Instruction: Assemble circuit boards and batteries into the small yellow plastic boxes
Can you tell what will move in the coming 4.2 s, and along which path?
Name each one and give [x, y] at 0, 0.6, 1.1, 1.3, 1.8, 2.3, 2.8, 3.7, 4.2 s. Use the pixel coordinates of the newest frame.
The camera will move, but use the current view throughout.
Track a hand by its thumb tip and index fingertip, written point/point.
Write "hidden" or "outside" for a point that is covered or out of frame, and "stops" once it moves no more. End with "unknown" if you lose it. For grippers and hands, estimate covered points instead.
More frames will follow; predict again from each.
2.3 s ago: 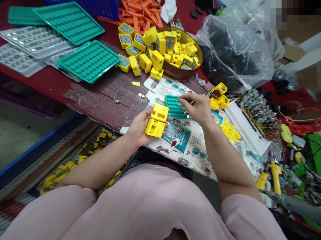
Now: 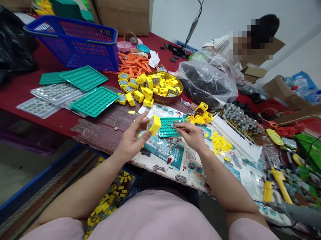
small yellow plastic box: [154, 125] [169, 143] [169, 147] [170, 147] [159, 147] [158, 143] [167, 148] [165, 153] [179, 153]
left hand: [154, 131]/[151, 114] [167, 143]/[170, 134] [169, 147]/[172, 137] [169, 146]/[172, 138] [166, 149]/[161, 140] [167, 145]/[160, 137] [175, 151]/[170, 141] [174, 153]/[167, 145] [182, 148]/[180, 145]
right hand: [176, 128]/[174, 127] [180, 147]/[175, 147] [179, 151]/[173, 149] [179, 148]/[175, 148] [179, 124]/[177, 124] [174, 121]/[174, 122] [176, 150]/[172, 148] [205, 150]/[203, 147] [204, 133]/[205, 132]

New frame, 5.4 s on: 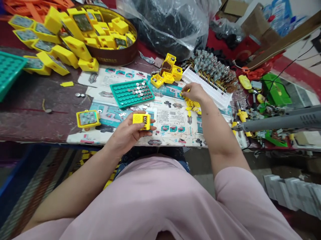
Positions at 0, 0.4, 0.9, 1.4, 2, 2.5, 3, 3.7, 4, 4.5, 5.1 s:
small yellow plastic box: [142, 121] [142, 122] [150, 121] [152, 122] [157, 126] [157, 133] [158, 136] [159, 136] [160, 123] [155, 124] [155, 124]
small yellow plastic box: [88, 119] [88, 119] [88, 119] [88, 119] [88, 119] [88, 119] [88, 119] [88, 119] [88, 119] [94, 119] [115, 117]
left hand: [149, 125]/[145, 114] [149, 124]/[144, 114] [150, 118]/[148, 111] [148, 117]/[151, 114] [156, 132]/[160, 118] [163, 143]/[161, 112] [165, 144]/[163, 116] [163, 139]/[160, 114] [162, 127]/[164, 110] [108, 124]/[97, 108] [106, 113]/[113, 104]
right hand: [182, 94]/[181, 92] [181, 91]/[180, 88] [161, 124]/[156, 122] [157, 125]/[153, 122] [157, 133]/[156, 120] [164, 133]/[156, 131] [164, 135]/[157, 132] [164, 135]/[160, 134] [164, 133]/[160, 124] [151, 99]/[149, 98] [137, 92]/[136, 92]

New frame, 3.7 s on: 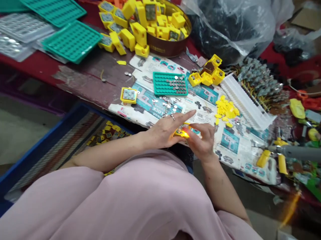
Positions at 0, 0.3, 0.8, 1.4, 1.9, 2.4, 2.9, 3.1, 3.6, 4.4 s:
small yellow plastic box: [183, 131] [185, 120] [182, 119] stops
small yellow plastic box: [129, 95] [129, 95] [131, 97] [150, 100] [144, 97] [142, 92] [148, 94] [149, 95] [147, 96] [145, 96]
left hand: [184, 135]/[194, 109] [185, 125]/[193, 108] [141, 104]/[137, 88] [145, 93]/[153, 88] [145, 95]/[147, 87] [136, 87]/[140, 84] [145, 92]/[148, 84] [147, 93]/[150, 86] [146, 94]/[148, 86] [149, 99]/[146, 86]
right hand: [187, 132]/[184, 130] [185, 130]/[186, 120] [185, 94]/[183, 93] [172, 84]/[172, 84] [168, 82]/[167, 82] [162, 81]/[160, 82] [158, 97]/[150, 96] [160, 98]/[152, 97] [158, 101]/[150, 99] [177, 77]/[176, 78]

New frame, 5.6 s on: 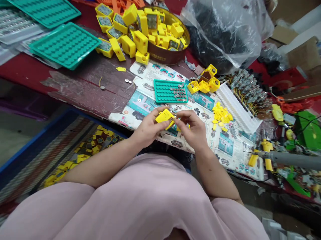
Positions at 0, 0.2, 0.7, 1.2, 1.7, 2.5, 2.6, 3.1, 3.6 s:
small yellow plastic box: [166, 119] [170, 121] [168, 122] [177, 121] [182, 122] [195, 128] [193, 128] [194, 131] [196, 131]
left hand: [171, 120]/[169, 109] [166, 112]/[173, 109] [163, 116]/[164, 113] [175, 120]/[174, 113] [179, 120]/[178, 113] [196, 129]/[188, 117] [195, 129]/[188, 116] [192, 131]/[189, 115] [195, 132]/[192, 117]
right hand: [176, 119]/[176, 115] [189, 120]/[183, 118] [212, 122]/[209, 120] [212, 111]/[209, 113] [217, 110]/[214, 105] [196, 136]/[191, 133] [195, 136]/[190, 132] [193, 135]/[193, 133] [192, 135]/[194, 133]

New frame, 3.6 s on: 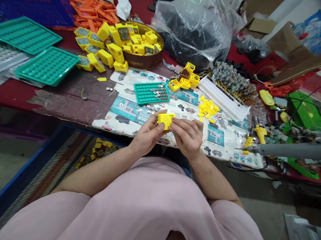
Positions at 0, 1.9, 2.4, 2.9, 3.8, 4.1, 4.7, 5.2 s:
small yellow plastic box: [166, 121] [181, 140] [187, 131] [199, 139] [186, 131] stops
gray electric screwdriver: [292, 151] [292, 151] outside outside [280, 118] [267, 118] [242, 106] [251, 108]
left hand: [168, 123]/[168, 110] [181, 149]/[185, 131] [182, 135]/[191, 124] [291, 131]/outside [206, 129]/[208, 104] [182, 135]/[184, 123] [184, 134]/[183, 127] [182, 136]/[183, 126]
right hand: [171, 128]/[170, 126] [213, 147]/[226, 141] [269, 145]/[284, 125] [223, 122]/[235, 113] unknown

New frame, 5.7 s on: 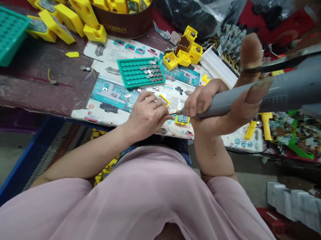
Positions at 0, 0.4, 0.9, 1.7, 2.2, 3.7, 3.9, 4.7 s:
small yellow plastic box: [163, 101] [161, 104] [164, 111] [163, 104] [167, 105] hidden [168, 103] [168, 103]
small yellow plastic box: [182, 120] [182, 120] [182, 120] [182, 120] [182, 120] [177, 112] [176, 115] [190, 124]
gray electric screwdriver: [273, 92] [244, 61] [238, 64] [241, 50] [273, 54] [280, 137] stops
left hand: [172, 116]/[164, 116] [157, 110]/[156, 112] [160, 117]/[159, 117] [163, 122]/[161, 123] [168, 102]/[163, 101] [176, 102]/[189, 107] [176, 107]/[187, 111] [176, 123]/[174, 118]

